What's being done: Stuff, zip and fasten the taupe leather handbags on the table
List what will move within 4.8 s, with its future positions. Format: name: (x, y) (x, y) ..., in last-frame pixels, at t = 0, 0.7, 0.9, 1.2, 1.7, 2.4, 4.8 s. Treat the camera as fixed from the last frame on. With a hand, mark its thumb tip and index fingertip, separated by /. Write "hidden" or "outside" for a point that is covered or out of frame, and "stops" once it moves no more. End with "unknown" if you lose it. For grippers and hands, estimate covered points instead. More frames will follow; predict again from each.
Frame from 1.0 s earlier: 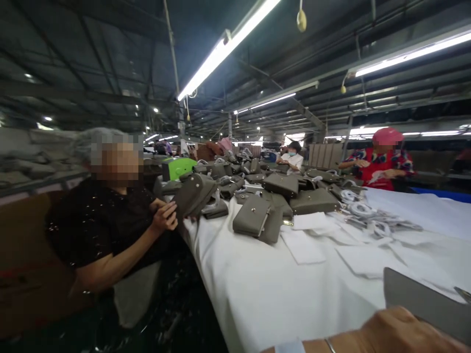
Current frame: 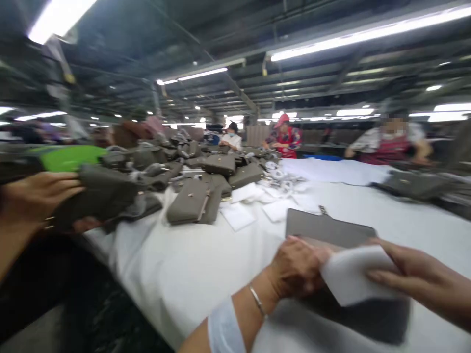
taupe leather handbag: (350, 284) (351, 281) (351, 281) (350, 281) (348, 283) (350, 288) (336, 274)
white foam sheet: (359, 275) (408, 256) (407, 261) (405, 259) (381, 250) (379, 262) hidden
left hand: (334, 281)/(333, 256) (333, 275)/(334, 279) (335, 278)/(334, 276) (332, 283)/(334, 274) (326, 273)/(335, 263) (326, 286)/(336, 274) unknown
right hand: (381, 262)/(376, 259) (428, 256)/(423, 253) (428, 265)/(423, 264) (424, 259)/(414, 256) (405, 249)/(389, 243) (401, 263)/(401, 259) (325, 278)/(337, 285)

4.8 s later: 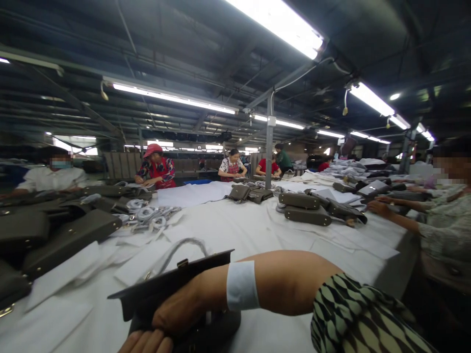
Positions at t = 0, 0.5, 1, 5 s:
taupe leather handbag: (180, 314) (182, 314) (212, 299) (220, 266)
right hand: (174, 327)/(177, 330) (172, 317)/(172, 320) (210, 291)/(202, 290) (248, 312)/(245, 301)

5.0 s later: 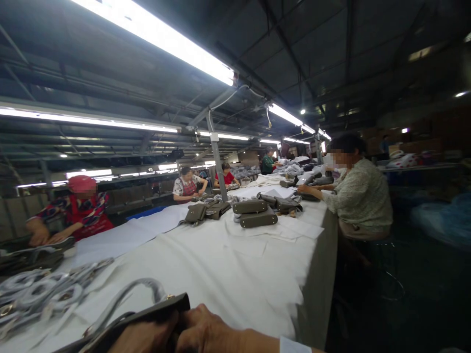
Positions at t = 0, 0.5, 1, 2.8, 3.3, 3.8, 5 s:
taupe leather handbag: (140, 335) outside outside hidden hidden hidden hidden

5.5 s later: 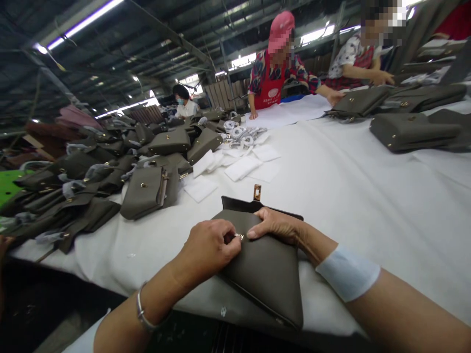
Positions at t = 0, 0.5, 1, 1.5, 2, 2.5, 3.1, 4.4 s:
left hand: (237, 237)/(234, 241) (240, 240)/(236, 246) (243, 243)/(236, 241) (239, 239)/(236, 243) (241, 238)/(239, 237) (244, 244)/(239, 239) (242, 247)/(238, 241) (242, 243)/(244, 240)

